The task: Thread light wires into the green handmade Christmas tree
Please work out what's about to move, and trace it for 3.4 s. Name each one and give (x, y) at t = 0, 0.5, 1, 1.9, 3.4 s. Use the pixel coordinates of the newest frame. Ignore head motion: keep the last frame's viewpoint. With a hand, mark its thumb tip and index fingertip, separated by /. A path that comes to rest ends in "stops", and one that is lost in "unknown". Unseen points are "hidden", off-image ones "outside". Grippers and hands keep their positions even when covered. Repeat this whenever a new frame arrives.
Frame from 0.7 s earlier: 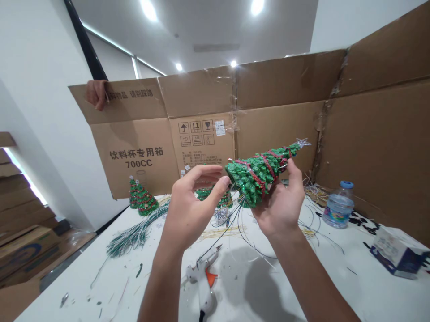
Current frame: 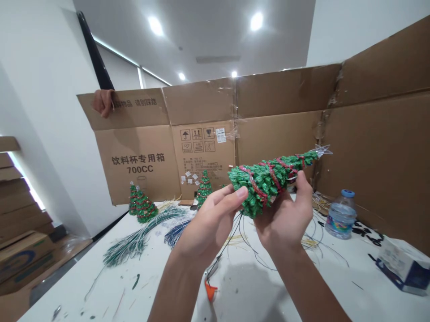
green handmade Christmas tree with red garland and star: (267, 182) (263, 182) (255, 179) (246, 179) (247, 179)
bunch of thin light wires: (239, 226) (234, 231) (230, 233) (224, 229) (228, 238)
left hand: (250, 188)/(264, 179) (244, 185)/(252, 183) (241, 180)/(250, 175) (234, 179)/(238, 172) (232, 175)/(238, 168)
right hand: (302, 168)/(273, 163) (299, 170)/(267, 165) (286, 170)/(260, 161) (264, 172)/(254, 160) (263, 169)/(248, 164)

